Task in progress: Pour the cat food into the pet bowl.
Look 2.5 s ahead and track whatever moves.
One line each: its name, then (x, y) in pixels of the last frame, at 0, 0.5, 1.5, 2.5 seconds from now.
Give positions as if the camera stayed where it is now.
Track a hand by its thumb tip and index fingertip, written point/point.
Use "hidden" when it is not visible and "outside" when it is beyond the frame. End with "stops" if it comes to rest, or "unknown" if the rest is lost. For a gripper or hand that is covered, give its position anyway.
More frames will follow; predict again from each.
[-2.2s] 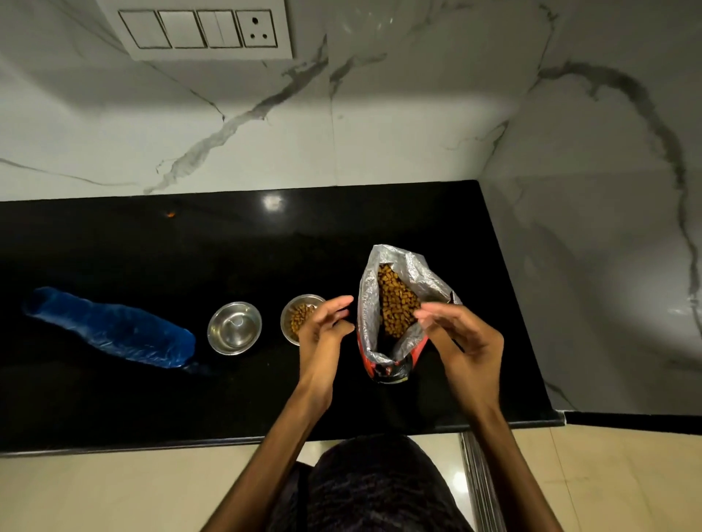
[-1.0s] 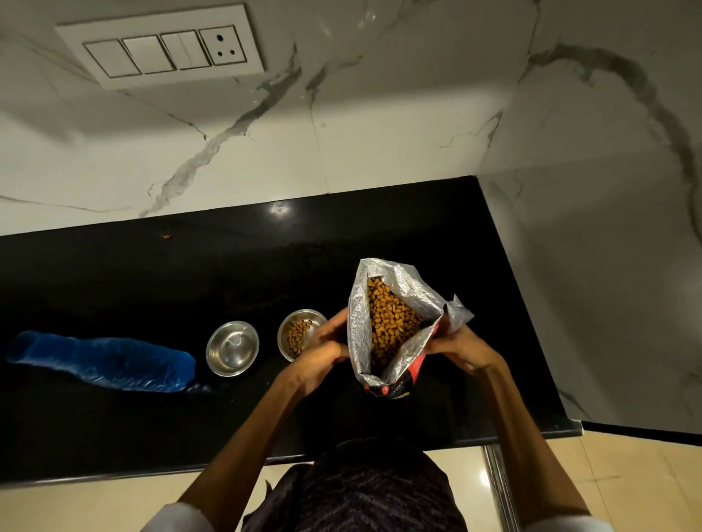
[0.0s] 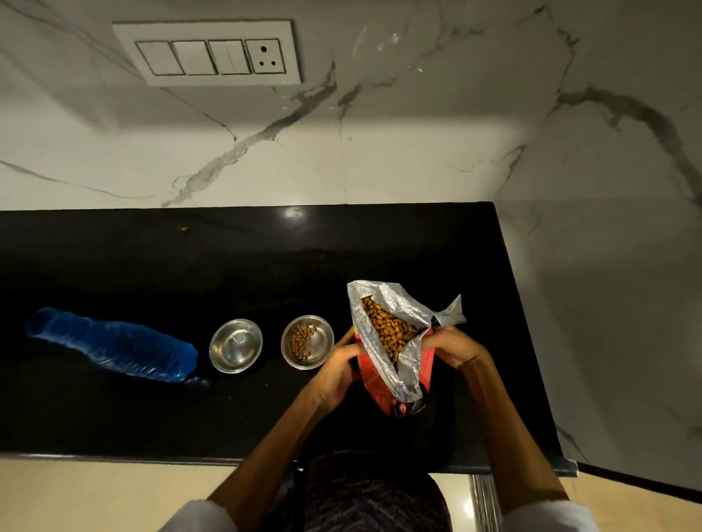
red and black cat food bag: (397, 350) (383, 353) (372, 362) (381, 369)
left hand: (379, 351)/(380, 322) (334, 328)/(373, 330) (320, 344)/(366, 334) (317, 356)/(377, 346)
right hand: (419, 354)/(414, 352) (383, 343)/(377, 329) (346, 329)/(349, 309) (347, 335)/(353, 326)

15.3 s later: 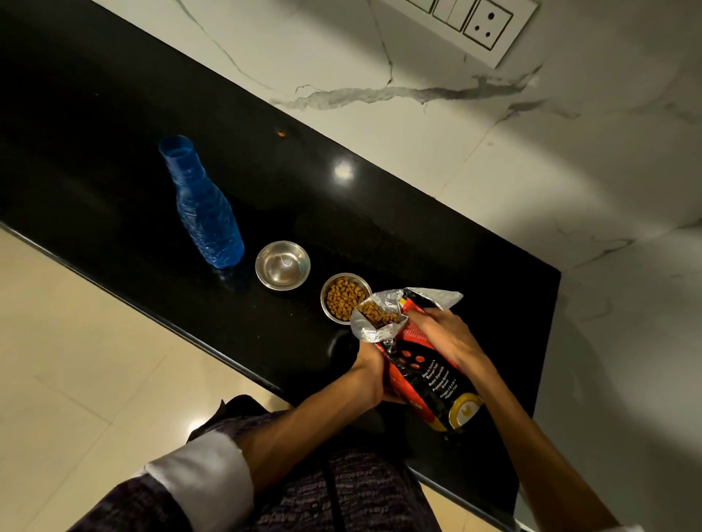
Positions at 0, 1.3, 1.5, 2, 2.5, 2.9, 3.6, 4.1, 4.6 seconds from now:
red and black cat food bag: (420, 360) (418, 358) (418, 357) (409, 351) (415, 353) (422, 360) (425, 350) (445, 320) (441, 324)
left hand: (362, 320)/(412, 352) (359, 318)/(408, 349) (356, 314)/(406, 346) (351, 306)/(402, 341) (355, 311)/(404, 344) (364, 316)/(411, 345) (385, 307)/(395, 324) (437, 303)/(427, 301) (424, 302)/(430, 293)
right hand: (407, 305)/(412, 324) (404, 300)/(405, 315) (404, 299)/(409, 316) (395, 294)/(399, 310) (401, 296)/(401, 317) (411, 303)/(409, 323) (438, 302)/(425, 305) (466, 322)/(457, 313) (444, 331)/(457, 321)

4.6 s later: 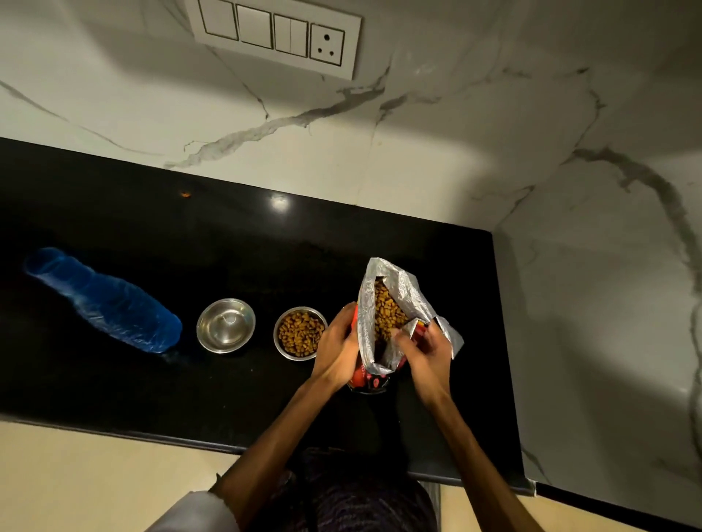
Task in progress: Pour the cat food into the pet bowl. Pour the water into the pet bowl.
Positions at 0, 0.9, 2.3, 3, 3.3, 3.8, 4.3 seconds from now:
left hand: (366, 313)/(371, 301) (359, 302)/(380, 307) (250, 361)/(263, 342) (112, 376)/(121, 356) (87, 356)/(89, 338) (84, 354)/(78, 338) (103, 358)/(89, 341)
right hand: (395, 333)/(404, 318) (436, 343)/(443, 326) (311, 387)/(314, 366) (155, 373)/(155, 346) (102, 345)/(131, 297) (73, 342)/(111, 275) (88, 331)/(110, 276)

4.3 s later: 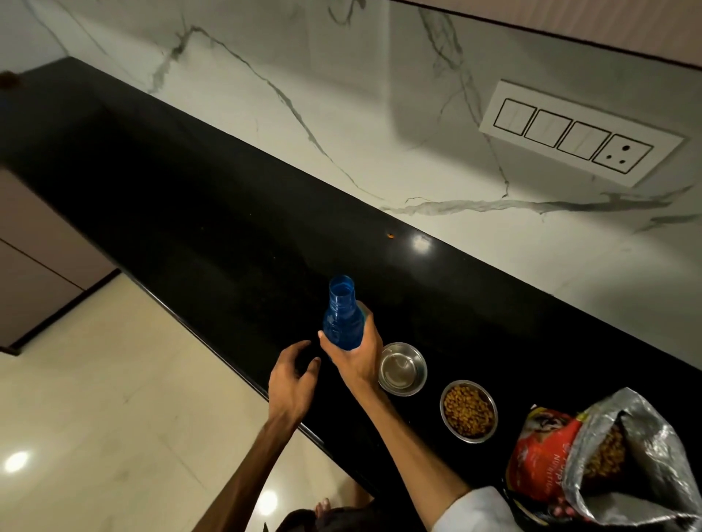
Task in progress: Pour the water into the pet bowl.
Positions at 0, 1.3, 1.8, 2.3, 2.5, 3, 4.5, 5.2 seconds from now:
blue plastic water bottle: (344, 326) (427, 403) (445, 432) (453, 439) (452, 440) (454, 441) (458, 450) (461, 449)
left hand: (316, 359)/(309, 339) (354, 385)/(353, 345) stops
right hand: (321, 336)/(351, 300) (390, 396)/(435, 382) (410, 428)/(455, 405) (418, 437)/(462, 418) (418, 440)/(462, 419) (420, 440)/(463, 421) (425, 452)/(464, 426) (427, 453)/(466, 426)

